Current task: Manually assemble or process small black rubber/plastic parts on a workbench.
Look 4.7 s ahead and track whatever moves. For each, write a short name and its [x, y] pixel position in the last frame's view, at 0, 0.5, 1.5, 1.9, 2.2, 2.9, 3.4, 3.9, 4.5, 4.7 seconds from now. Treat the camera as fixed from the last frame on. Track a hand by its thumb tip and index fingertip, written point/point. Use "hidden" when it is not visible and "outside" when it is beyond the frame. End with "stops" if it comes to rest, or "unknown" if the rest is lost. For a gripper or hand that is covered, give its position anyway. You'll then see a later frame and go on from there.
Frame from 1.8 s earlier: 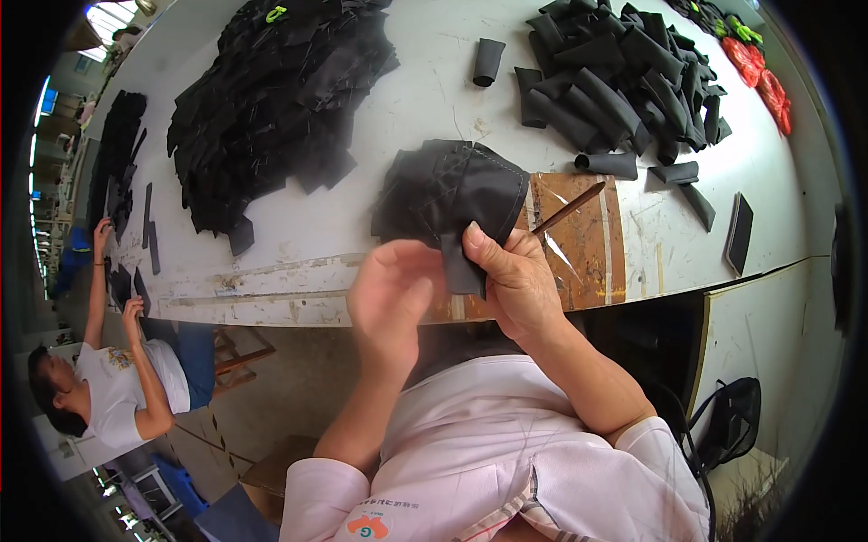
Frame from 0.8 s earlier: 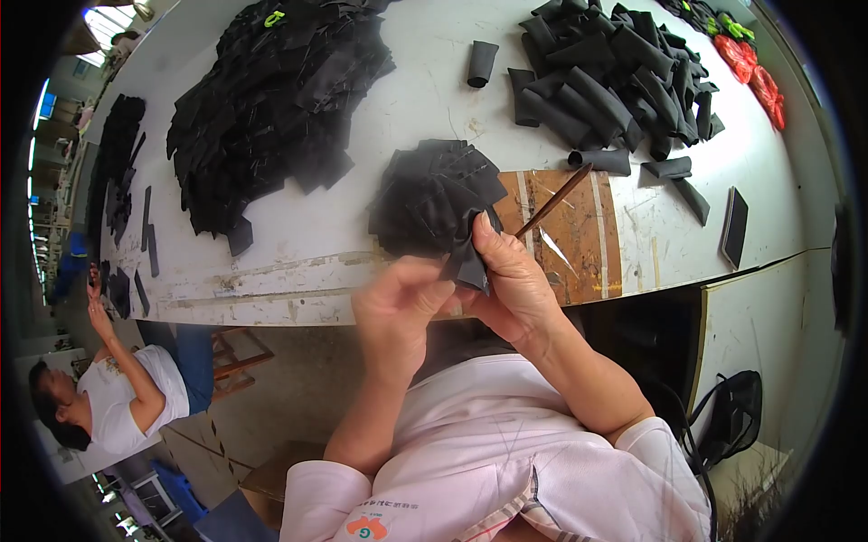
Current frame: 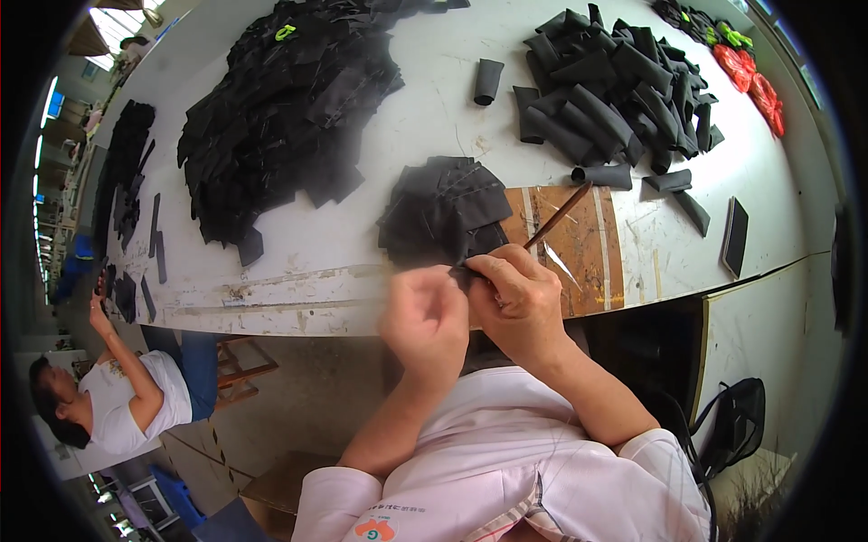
black fabric sleeve: [464, 275] [470, 279] [580, 266] [530, 211] [539, 222] [560, 220] [534, 211] [524, 224] [707, 48] hidden
left hand: [449, 281]/[438, 276] [447, 276]/[444, 255] [552, 224]/[543, 191] [505, 192]/[542, 175] [541, 214]/[529, 168] [582, 240]/[579, 226] [497, 184]/[511, 170] [506, 196]/[510, 190] [504, 236]/[493, 192] [483, 219]/[480, 210]
right hand: [481, 281]/[476, 265] [492, 284]/[493, 292] [605, 231]/[598, 256] [553, 197]/[554, 229] [553, 204]/[547, 233] [535, 265]/[545, 252] [540, 244]/[558, 229] [529, 253]/[551, 231] [678, 94]/[633, 96] [596, 218]/[570, 236]

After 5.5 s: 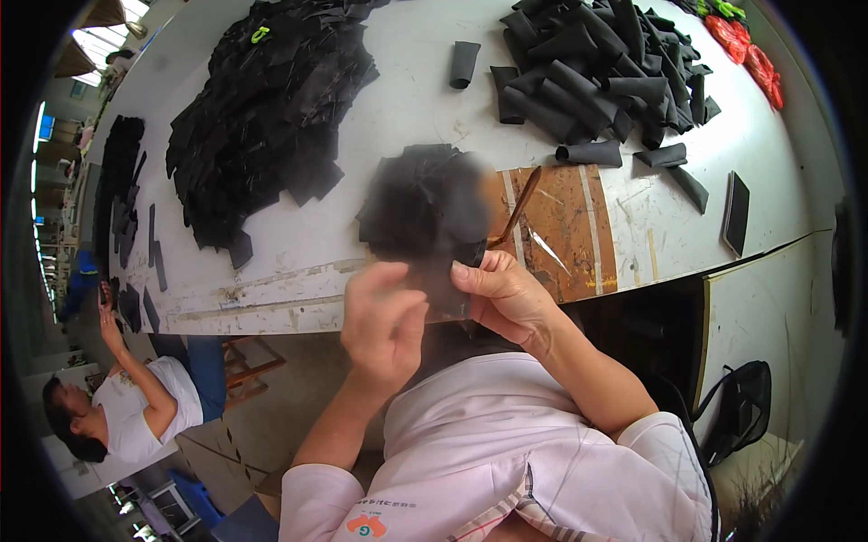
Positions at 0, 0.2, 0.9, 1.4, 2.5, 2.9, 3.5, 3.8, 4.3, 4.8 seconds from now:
black fabric sleeve: [445, 275] [457, 233] [456, 243] [446, 277] [513, 286] [515, 207] [510, 204] [504, 197] [540, 203] [507, 194]
left hand: [432, 310]/[436, 300] [425, 310]/[419, 275] [430, 288]/[428, 275] [429, 287]/[431, 278] [495, 271]/[475, 242] [467, 191]/[497, 165] [487, 196]/[467, 154] [474, 206]/[475, 184] [558, 211]/[540, 206] [450, 182]/[472, 172]
right hand: [452, 267]/[441, 277] [466, 250]/[446, 264] [460, 252]/[448, 277] [454, 293]/[451, 276] [513, 258]/[520, 260] [531, 172]/[537, 206] [516, 180]/[513, 213] [500, 253]/[529, 200] [509, 240]/[523, 234] [506, 239]/[539, 230]

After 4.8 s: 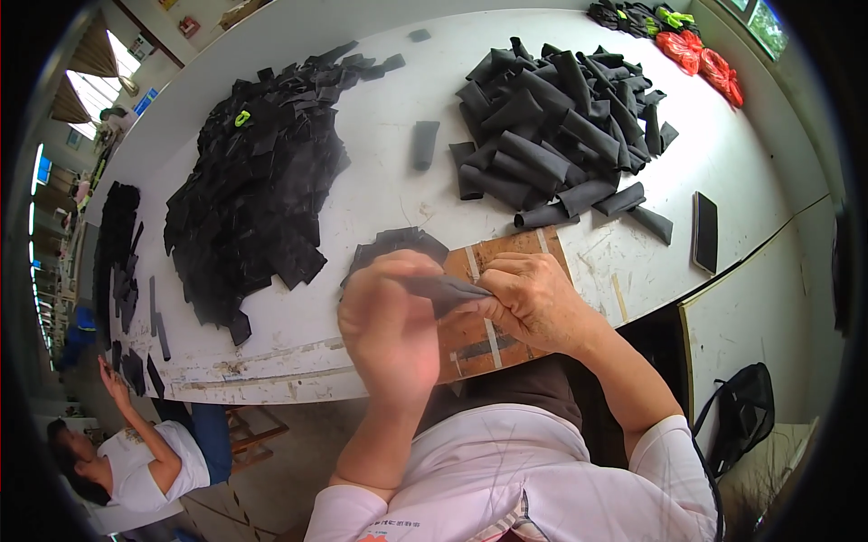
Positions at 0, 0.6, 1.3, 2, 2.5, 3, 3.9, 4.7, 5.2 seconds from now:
black fabric sleeve: [445, 291] [446, 296] [458, 300] [559, 67] hidden hidden hidden hidden hidden
black fabric sleeve: hidden hidden hidden [416, 311] [386, 301] [404, 301] [395, 305] [396, 352] [405, 350]
left hand: [397, 289]/[416, 275] [419, 276]/[421, 268] [425, 279]/[422, 271] [380, 311]/[380, 300] [388, 349]/[389, 332] [377, 334]/[386, 336] [376, 299]/[369, 300] [361, 341]/[370, 333] [402, 356]/[395, 352]
right hand: [466, 314]/[497, 301] [492, 305]/[490, 274] [487, 314]/[482, 311] [548, 235]/[526, 238] [400, 314]/[407, 326] [415, 313]/[408, 320] [398, 280]/[400, 270] [398, 338]/[402, 328] [404, 364]/[402, 345]

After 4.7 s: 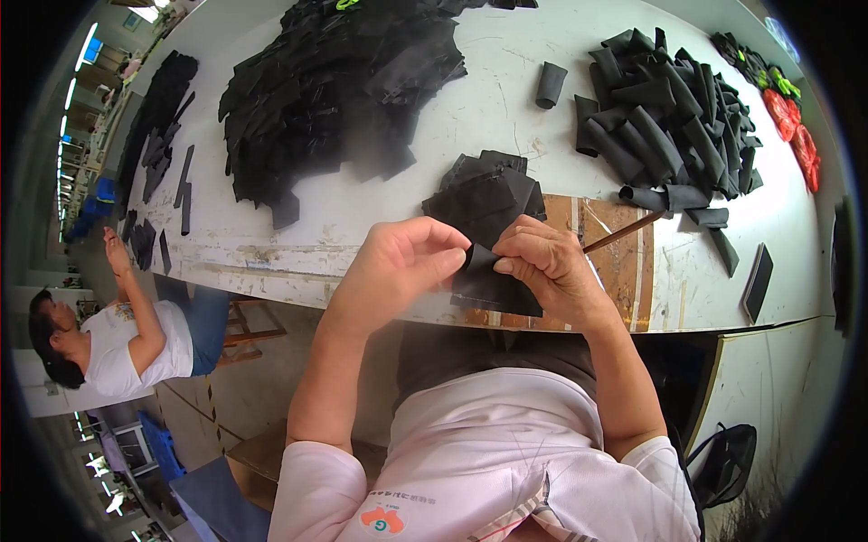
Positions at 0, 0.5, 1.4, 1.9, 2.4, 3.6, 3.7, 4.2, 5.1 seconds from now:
black fabric sleeve: [491, 280] [505, 281] [509, 268] [545, 339] [587, 289] [612, 235] [605, 229] [606, 237] [767, 88]
left hand: [461, 256]/[469, 251] [496, 287]/[493, 280] [490, 256]/[487, 243] [520, 378]/[569, 309] [565, 280]/[565, 256] [602, 225]/[593, 182] [602, 232]/[606, 208] [622, 251]/[622, 233] [488, 208]/[487, 184]
right hand: [497, 265]/[503, 257] [500, 296]/[507, 274] [527, 272]/[537, 284] [559, 319]/[551, 324] [604, 281]/[614, 289] [625, 214]/[606, 219] [611, 246]/[616, 212] [575, 288]/[593, 261] [728, 131]/[685, 147]

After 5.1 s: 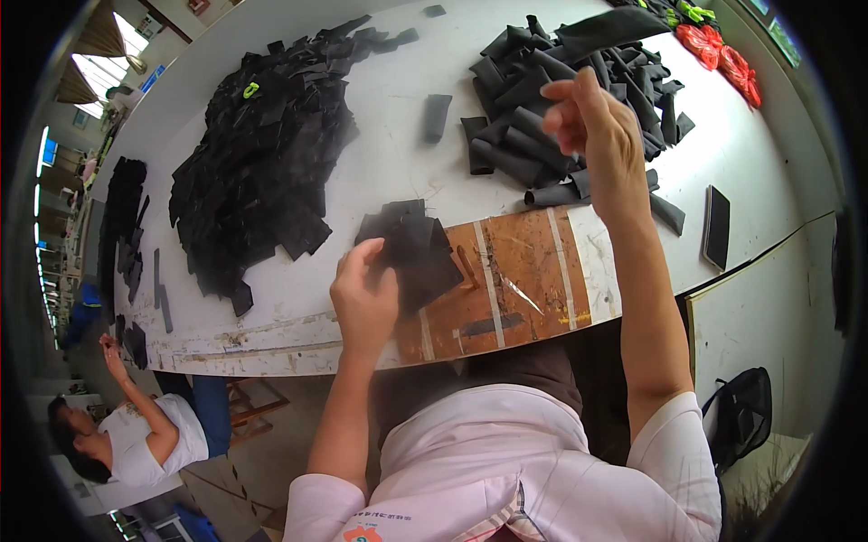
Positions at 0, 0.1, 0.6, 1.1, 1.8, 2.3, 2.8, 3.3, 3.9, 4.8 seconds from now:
black fabric sleeve: [423, 275] [421, 276] [409, 309] [429, 312] [423, 325] [423, 320] [429, 327] [422, 325] [447, 397] [451, 250]
left hand: [385, 263]/[378, 242] [391, 275]/[379, 251] [382, 312]/[386, 309] [372, 325]/[386, 316] [394, 344]/[399, 330] [395, 332]/[398, 326] [429, 340]/[421, 333] [412, 348]/[405, 323] [427, 418]/[442, 352] [421, 243]/[443, 214]
right hand: [570, 106]/[536, 143] [542, 202]/[519, 227] [410, 331]/[422, 279] [433, 323]/[433, 314] [449, 327]/[443, 321] [447, 332]/[443, 326] [429, 343]/[426, 323] [430, 335]/[432, 336] [457, 368]/[454, 373] [469, 214]/[468, 241]

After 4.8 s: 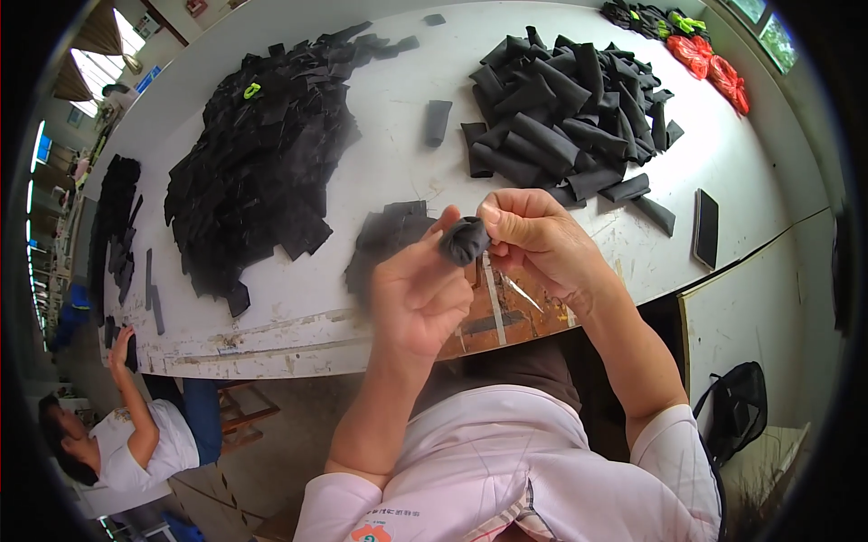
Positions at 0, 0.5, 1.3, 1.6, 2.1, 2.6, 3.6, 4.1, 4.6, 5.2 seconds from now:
black fabric sleeve: [464, 241] [515, 253] [474, 253] [434, 248] [478, 249] [494, 249] [459, 266] [462, 254] [485, 223] hidden
left hand: [435, 233]/[457, 206] [471, 255]/[467, 213] [469, 251]/[458, 223] [444, 261]/[444, 251] [504, 253]/[495, 250] [499, 242]/[495, 233] [431, 239]/[440, 237] [439, 233]/[439, 235] [353, 261]/[360, 268] [371, 244]/[363, 249]
right hand: [484, 205]/[482, 232] [483, 209]/[486, 242] [483, 226]/[481, 254] [470, 294]/[490, 259] [478, 284]/[490, 274] [480, 278]/[494, 266] [481, 279]/[505, 267] [479, 273]/[503, 266] [489, 255]/[516, 259] [502, 281]/[495, 298]

